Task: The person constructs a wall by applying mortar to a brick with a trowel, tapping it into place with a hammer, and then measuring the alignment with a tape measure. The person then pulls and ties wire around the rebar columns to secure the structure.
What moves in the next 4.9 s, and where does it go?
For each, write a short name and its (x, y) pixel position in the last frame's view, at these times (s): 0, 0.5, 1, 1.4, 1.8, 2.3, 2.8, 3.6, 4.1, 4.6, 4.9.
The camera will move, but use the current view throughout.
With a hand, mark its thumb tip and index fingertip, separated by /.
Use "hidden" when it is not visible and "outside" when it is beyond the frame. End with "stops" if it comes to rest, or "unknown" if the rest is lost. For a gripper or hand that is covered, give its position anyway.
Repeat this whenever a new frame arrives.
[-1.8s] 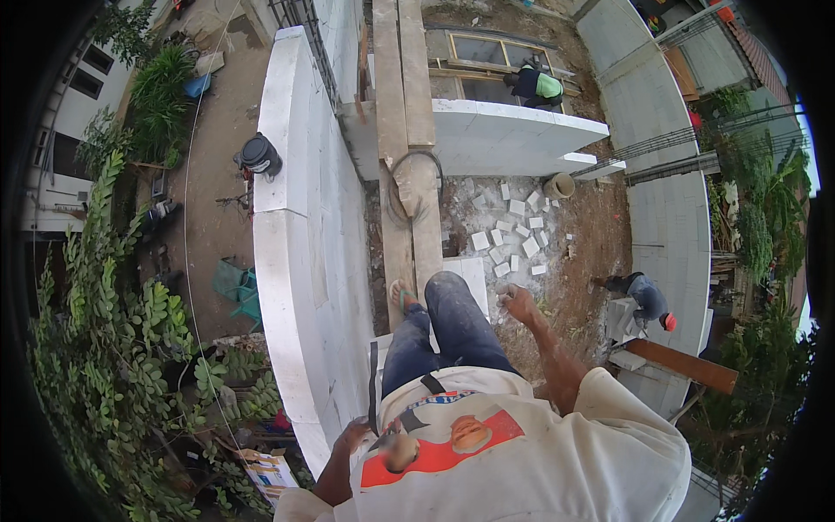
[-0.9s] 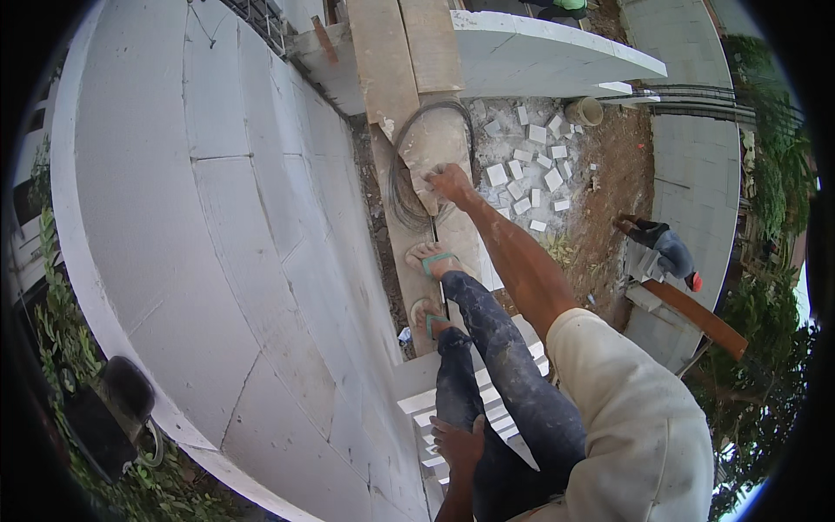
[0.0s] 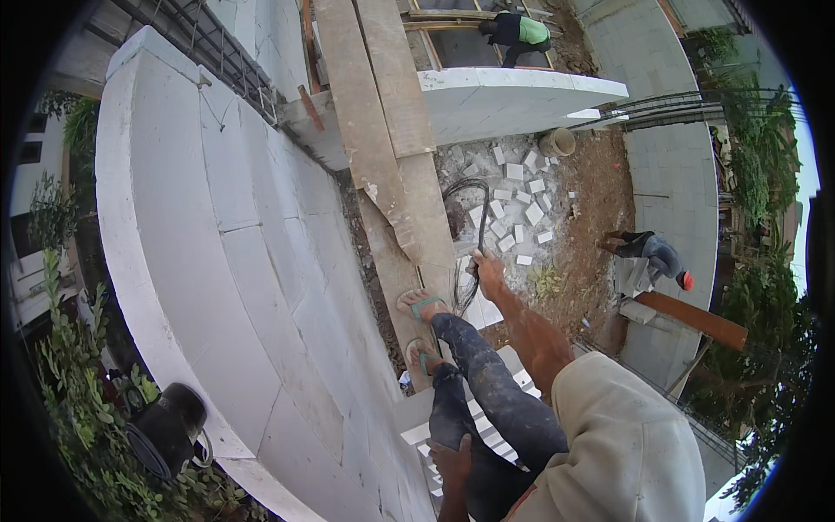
bundle of dark tie wire: (475, 235) (493, 257) (594, 325) (645, 459) outside (653, 484) outside (665, 501) (665, 490) (674, 461) (650, 503)
left hand: (468, 438)/(425, 442) (458, 438)/(433, 429) (489, 433)/(470, 407) (722, 482)/(704, 418) outside/(668, 501) (637, 512)/(639, 484) outside/(656, 504) (658, 520)/(657, 505) (656, 518)/(659, 500) (655, 506)/(649, 486) (653, 483)/(648, 481)
right hand: (474, 248)/(472, 254) (493, 265)/(488, 269) (577, 369)/(560, 361) (566, 519)/(559, 494) (690, 497)/(680, 475) (709, 498)/(722, 445) outside/(679, 518) (699, 499)/(700, 484) (715, 496)/(705, 483) unknown

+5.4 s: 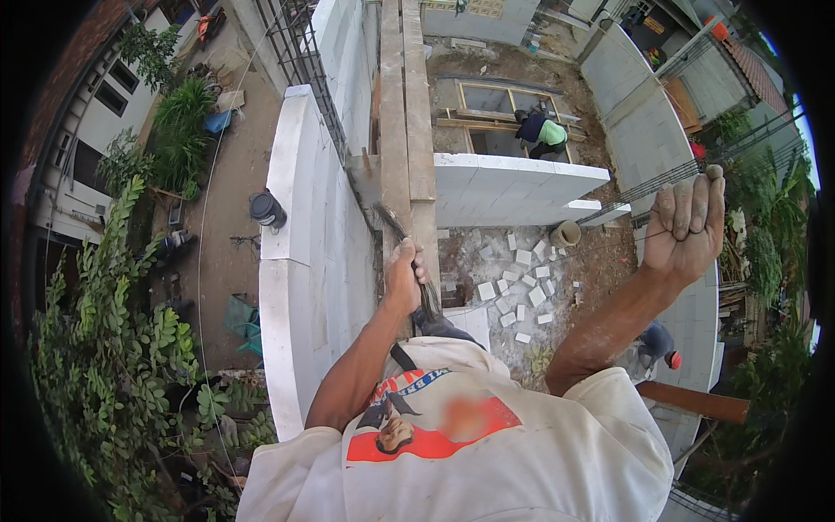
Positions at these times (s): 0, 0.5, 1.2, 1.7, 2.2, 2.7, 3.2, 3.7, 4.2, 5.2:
bundle of dark tie wire: (408, 251) (414, 238) (413, 234) (402, 216) (411, 220) (431, 188) (458, 192) (461, 193) (477, 205) (458, 173)
single thin strand of tie wire: (639, 215) (474, 166) (467, 177) (461, 187) (578, 212) (626, 245) (657, 269) hidden hidden hidden
left hand: (406, 241)/(417, 251) (417, 239)/(432, 240) (423, 241)/(432, 245) (402, 206)/(412, 212) (406, 197)/(414, 199) (427, 163)/(434, 169) (471, 179)/(481, 196) (450, 174)/(467, 183) (468, 182)/(487, 185) (448, 141)/(456, 136)
right hand: (722, 185)/(714, 171) (505, 193)/(503, 199) (444, 219)/(444, 234) (489, 197)/(483, 214) (656, 210)/(643, 219) (782, 258)/(774, 252) (738, 252)/(729, 251) (692, 291)/(683, 293) (670, 346)/(661, 346) (678, 358)/(671, 358)

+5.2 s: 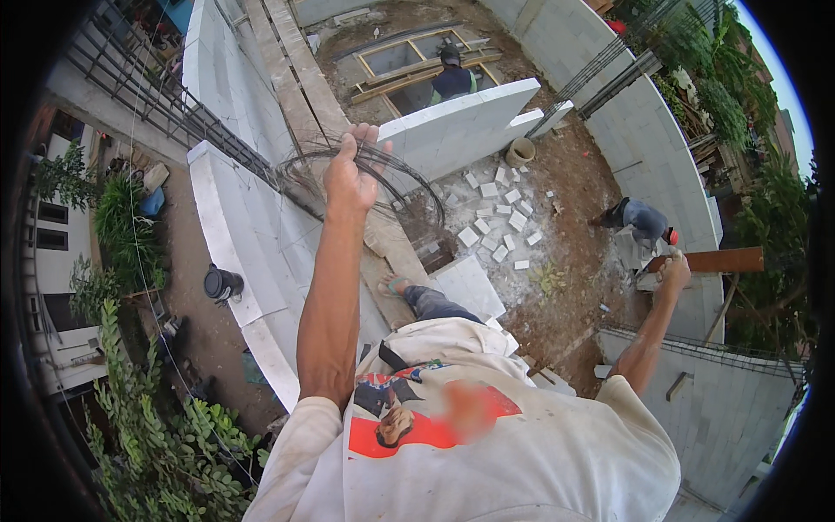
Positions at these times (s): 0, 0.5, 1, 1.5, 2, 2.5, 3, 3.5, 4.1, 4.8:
bundle of dark tie wire: (372, 163) (392, 179) (370, 193) (349, 203) (345, 216) (308, 225) (315, 218) (346, 190) (302, 145) (304, 153)
left hand: (346, 137)/(353, 127) (385, 156)/(388, 145) (362, 171)/(369, 160) (330, 178)/(338, 157) (321, 186)/(329, 169) (266, 201)/(269, 193) (299, 180)/(310, 182) (340, 159)/(336, 168) (283, 123)/(288, 128) (400, 289)/(401, 292)
right hand: (678, 249)/(671, 250) (427, 186)/(435, 188) (415, 190)/(418, 193) (450, 229)/(452, 230) (444, 208)/(443, 219) (691, 206)/(685, 209) (773, 280)/(770, 275) (565, 280)/(559, 289) (535, 276)/(533, 284) (405, 211)/(412, 224)

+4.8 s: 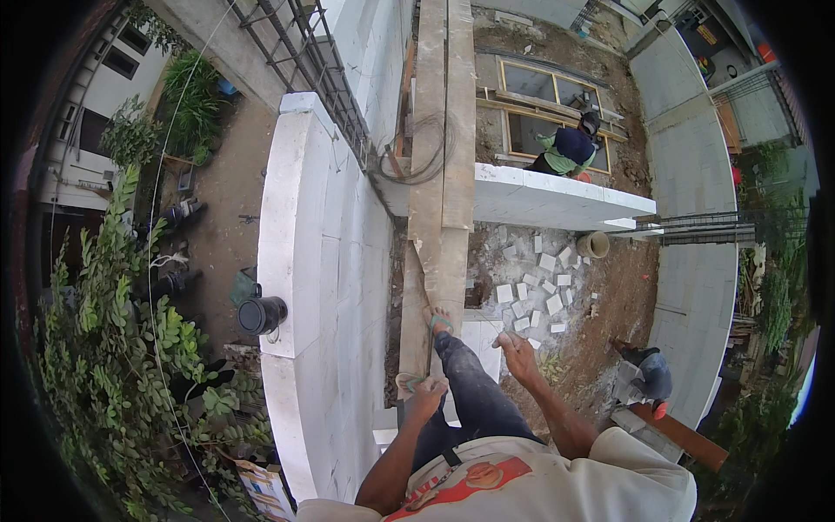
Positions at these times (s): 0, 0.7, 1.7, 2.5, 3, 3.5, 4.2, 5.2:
single thin strand of tie wire: hidden (397, 469) outside hidden hidden hidden hidden hidden
left hand: (445, 384)/(441, 380) (376, 480)/(378, 469) outside outside outside outside outside outside
right hand: (502, 335)/(498, 345) (402, 475)/(404, 470) outside outside outside outside outside outside

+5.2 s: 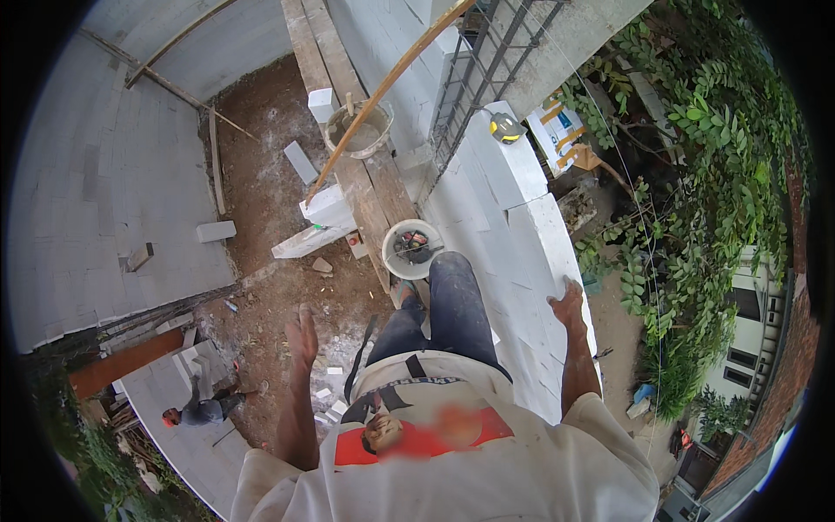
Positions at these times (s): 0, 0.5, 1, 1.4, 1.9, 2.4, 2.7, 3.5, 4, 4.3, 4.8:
single thin strand of tie wire: hidden hidden hidden hidden hidden hidden hidden (496, 101) (493, 100) (491, 95) (485, 66)
yellow and grey tape measure: (506, 128) (506, 128) (506, 128) (519, 166) (547, 231) (555, 232) stops
left hand: (305, 308)/(313, 317) (272, 298)/(281, 309) (293, 231)/(292, 242) (302, 158)/(299, 175) (328, 89)/(318, 109) (380, 107)/(371, 124) (369, 122)/(362, 132) (502, 91)/(499, 122) (495, 97)/(483, 115) (473, 104)/(459, 122) (465, 66)/(449, 93)
right hand: (548, 299)/(567, 275) (541, 301)/(566, 277) (493, 156)/(514, 133) (508, 175)/(528, 159) (535, 236)/(564, 230) (455, 136)/(432, 135) (495, 233)/(498, 224) (478, 141)/(468, 140) (456, 127)/(451, 136) (502, 93)/(497, 102) (482, 68)/(485, 71)

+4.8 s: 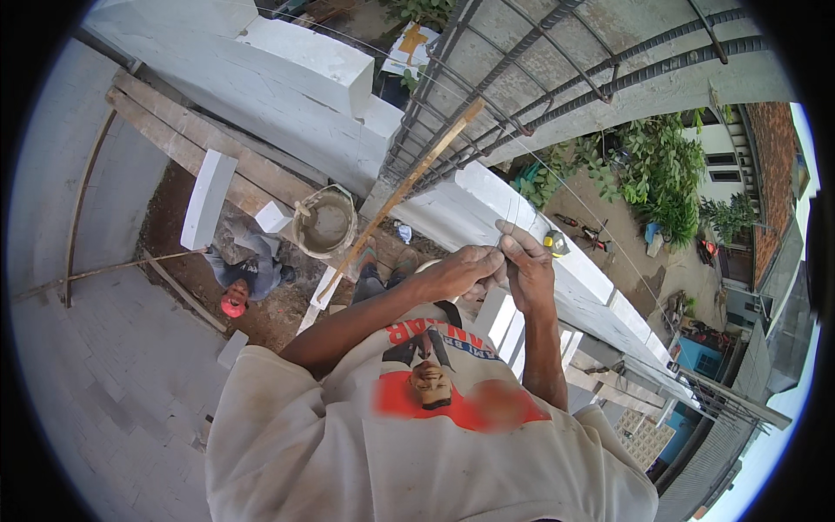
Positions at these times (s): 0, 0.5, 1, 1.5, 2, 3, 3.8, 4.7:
single thin strand of tie wire: (508, 232) (500, 245) (500, 246) (493, 245) (261, 230) (306, 262) (416, 211) (391, 237)
left hand: (501, 255)/(496, 281) (496, 260)/(490, 289) (495, 259)/(490, 293) (486, 251)/(483, 282) (97, 143)/(117, 175) (84, 174)/(91, 176) (153, 98)/(155, 114) (188, 129)/(184, 138)
right hand: (509, 241)/(502, 226) (507, 233)/(500, 220) (504, 239)/(494, 231) (499, 238)/(488, 226) (405, 294)/(385, 275) (505, 350)/(484, 343) (604, 299)/(589, 295) (509, 313)/(508, 310)

